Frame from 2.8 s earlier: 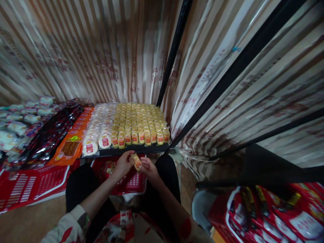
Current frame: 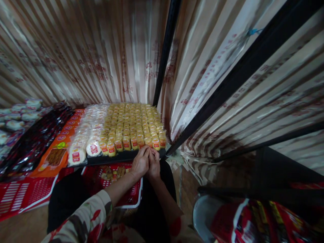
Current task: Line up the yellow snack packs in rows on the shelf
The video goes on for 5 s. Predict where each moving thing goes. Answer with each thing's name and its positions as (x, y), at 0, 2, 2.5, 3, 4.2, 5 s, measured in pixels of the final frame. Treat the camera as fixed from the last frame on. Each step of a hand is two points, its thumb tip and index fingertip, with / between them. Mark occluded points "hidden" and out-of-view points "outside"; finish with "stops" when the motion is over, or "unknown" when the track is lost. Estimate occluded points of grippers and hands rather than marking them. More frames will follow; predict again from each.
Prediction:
yellow snack pack: hidden hidden (110, 181) (107, 184) (131, 148) (133, 147)

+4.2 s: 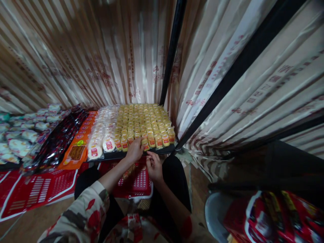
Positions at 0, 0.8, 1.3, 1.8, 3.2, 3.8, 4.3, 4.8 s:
left hand: (144, 145)/(145, 139) (143, 144)/(143, 138) (146, 144)/(146, 138) (146, 143)/(146, 138) (146, 145)/(147, 142) (146, 145)/(147, 142) (145, 146)/(147, 144) (143, 160)/(147, 158)
right hand: (148, 159)/(146, 153) (149, 156)/(147, 145) (152, 152)/(152, 141) (152, 152)/(153, 141) (159, 151)/(159, 141) (159, 151)/(158, 139) (160, 149)/(158, 140) (151, 159)/(146, 154)

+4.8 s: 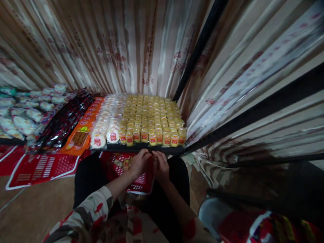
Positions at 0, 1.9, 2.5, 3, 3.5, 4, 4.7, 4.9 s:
yellow snack pack: hidden hidden (123, 164) (126, 166) (127, 167) (130, 167) (133, 160) (138, 151)

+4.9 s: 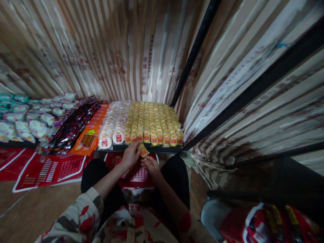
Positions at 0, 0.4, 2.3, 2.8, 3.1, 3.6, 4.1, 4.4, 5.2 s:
yellow snack pack: (142, 151) (147, 139) stops
yellow snack pack: hidden hidden hidden hidden hidden (128, 164) (126, 170) (129, 165) (139, 142)
left hand: (140, 149)/(142, 143) (146, 141)/(151, 136) unknown
right hand: (143, 158)/(144, 159) (148, 152)/(145, 151) (127, 166)/(126, 168) unknown

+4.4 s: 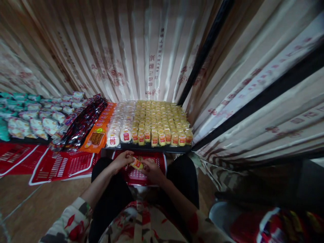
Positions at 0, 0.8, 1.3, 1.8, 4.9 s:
yellow snack pack: (137, 164) (147, 141) stops
left hand: (135, 159)/(134, 155) (146, 141)/(146, 135) (145, 142)/(146, 135) (148, 147)/(149, 141) (143, 167)/(141, 168)
right hand: (141, 170)/(139, 164) (151, 150)/(149, 146) (152, 152)/(149, 147) (156, 149)/(154, 140) (144, 166)/(141, 164)

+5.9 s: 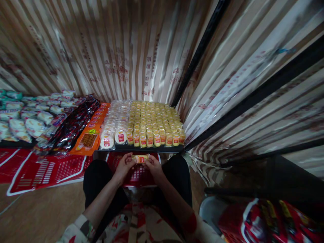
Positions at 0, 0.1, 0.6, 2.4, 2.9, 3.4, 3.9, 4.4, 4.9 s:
yellow snack pack: (140, 159) (139, 159) (153, 155) (185, 139) stops
left hand: (137, 159)/(133, 154) (136, 159)/(132, 154) (150, 155)/(151, 148) (184, 142)/(187, 140) (186, 144)/(187, 142) (179, 149)/(184, 145) (177, 147)/(181, 142) (171, 147)/(178, 144) (172, 148)/(177, 144)
right hand: (143, 159)/(144, 158) (142, 159)/(143, 159) (156, 159)/(158, 155) (175, 153)/(184, 146) (170, 151)/(181, 144) (171, 152)/(175, 144) (171, 151)/(183, 144) (172, 151)/(182, 143) (171, 149)/(181, 142)

